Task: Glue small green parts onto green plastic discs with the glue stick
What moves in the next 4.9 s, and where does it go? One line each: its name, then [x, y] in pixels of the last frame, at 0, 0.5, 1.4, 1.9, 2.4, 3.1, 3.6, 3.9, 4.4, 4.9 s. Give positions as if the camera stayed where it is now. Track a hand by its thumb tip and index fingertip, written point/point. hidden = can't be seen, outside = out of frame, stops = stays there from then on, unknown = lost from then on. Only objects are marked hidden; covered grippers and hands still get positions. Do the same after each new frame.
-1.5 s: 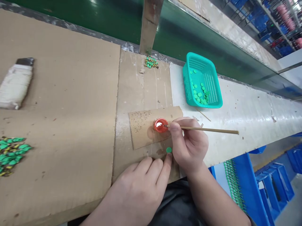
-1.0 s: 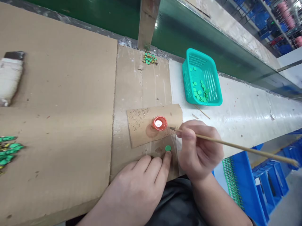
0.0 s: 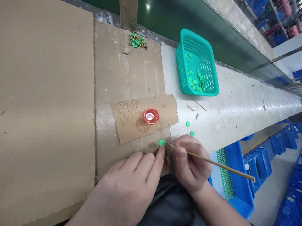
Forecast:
wooden glue stick with metal tip: [212, 163] [216, 167] [194, 155] [210, 139] [208, 141] [210, 143] [203, 140] [193, 140] [188, 141] [180, 149]
left hand: [149, 170]/[161, 149] [148, 169]/[161, 149] [158, 175]/[140, 172] [167, 149]/[158, 148] [159, 147]/[159, 147] [162, 148]/[165, 150] [164, 149]/[168, 149] [164, 148]/[166, 148] [167, 147]/[166, 148] [168, 148]/[165, 149]
right hand: [177, 148]/[174, 152] [186, 148]/[186, 147] [190, 155]/[185, 153] [201, 145]/[213, 142] [202, 145]/[199, 147] [203, 147]/[201, 149] [199, 147]/[194, 148] [192, 150]/[185, 154] [187, 149]/[180, 154] [183, 151]/[177, 159]

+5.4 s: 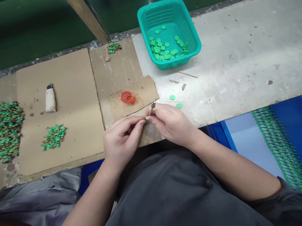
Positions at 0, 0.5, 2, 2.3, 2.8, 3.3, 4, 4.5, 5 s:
wooden glue stick with metal tip: [151, 110] [148, 115] [150, 108] [155, 106] [151, 110] [154, 111] [164, 102] [162, 105] [147, 115]
green plastic disc: [147, 121] [147, 121] [147, 121] [147, 121] [147, 121] [147, 121] [137, 143] [141, 127] [143, 124]
small green and brown part: hidden hidden hidden [147, 118] hidden hidden [124, 140] [139, 123] [141, 123]
left hand: [142, 120]/[144, 121] [142, 120]/[145, 122] [142, 121]/[148, 119] [143, 120]/[148, 119] [142, 121]/[147, 119] [142, 120]/[146, 120] [117, 128]/[125, 135] [136, 127]/[142, 125] [136, 128]/[141, 125]
right hand: [147, 117]/[145, 122] [147, 119]/[144, 125] [147, 115]/[144, 119] [149, 114]/[144, 116] [147, 116]/[142, 119] [151, 115]/[145, 119] [154, 110]/[152, 113] [152, 113]/[152, 117] [143, 122]/[136, 124]

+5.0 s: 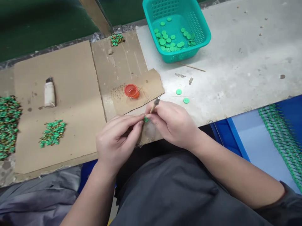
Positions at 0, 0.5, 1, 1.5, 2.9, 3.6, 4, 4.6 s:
wooden glue stick with metal tip: [153, 107] [152, 110] [151, 116] [152, 120] [147, 114] [178, 102] [176, 105] [211, 116]
green plastic disc: [147, 120] hidden hidden hidden hidden [131, 144] [130, 145] [181, 98]
small green and brown part: [146, 118] hidden hidden hidden hidden [125, 137] [123, 139] [181, 92]
left hand: [140, 123]/[146, 120] [141, 123]/[146, 121] [140, 123]/[147, 120] [140, 123]/[146, 121] [140, 121]/[145, 121] [124, 129]/[121, 134] [119, 129]/[117, 136] [182, 89]/[181, 95]
right hand: [149, 115]/[142, 118] [147, 117]/[142, 120] [147, 120]/[141, 124] [147, 122]/[139, 126] [148, 118]/[144, 123] [166, 110]/[166, 115] [166, 111]/[165, 117] [201, 118]/[196, 124]

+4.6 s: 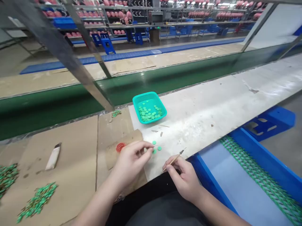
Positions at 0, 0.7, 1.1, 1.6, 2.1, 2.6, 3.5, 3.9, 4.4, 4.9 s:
wooden glue stick with metal tip: [173, 161] [187, 161] [159, 175] [157, 147] [140, 178] [108, 203] outside outside [124, 223] [157, 207]
green plastic disc: [154, 151] [177, 133] stops
small green and brown part: [153, 148] [178, 132] stops
green plastic disc: [154, 143] [154, 143] [154, 143] [153, 144] hidden hidden hidden [142, 162] stops
blade with white wrapped handle: [53, 157] [53, 157] [53, 157] [53, 157] [53, 157] [53, 157] [63, 149] [127, 188] [168, 164] [169, 171]
left hand: [152, 148]/[154, 150] [168, 140]/[168, 144] [161, 186]/[153, 202] [111, 204]/[120, 207] [102, 203]/[110, 211] [91, 191]/[93, 187] outside outside [126, 209]/[135, 218] [156, 181]/[161, 189]
right hand: [166, 164]/[164, 169] [182, 163]/[180, 166] [163, 174]/[158, 168] [156, 145]/[154, 148] [137, 167]/[135, 172] [124, 191]/[94, 180] [37, 169]/[53, 171] [107, 204]/[111, 210] [158, 171]/[158, 177] [163, 174]/[165, 180]

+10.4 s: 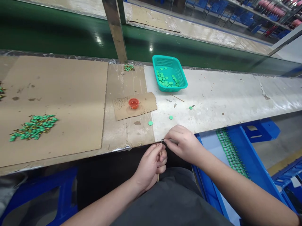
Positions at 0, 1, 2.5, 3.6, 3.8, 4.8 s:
blade with white wrapped handle: [166, 141] [165, 141] [167, 138] [168, 136] [166, 141] [185, 124]
right hand: [166, 138]/[168, 144] [164, 138]/[166, 144] [169, 136]/[170, 143] [169, 136]/[169, 143] [168, 137]/[169, 144] [187, 119]/[184, 123]

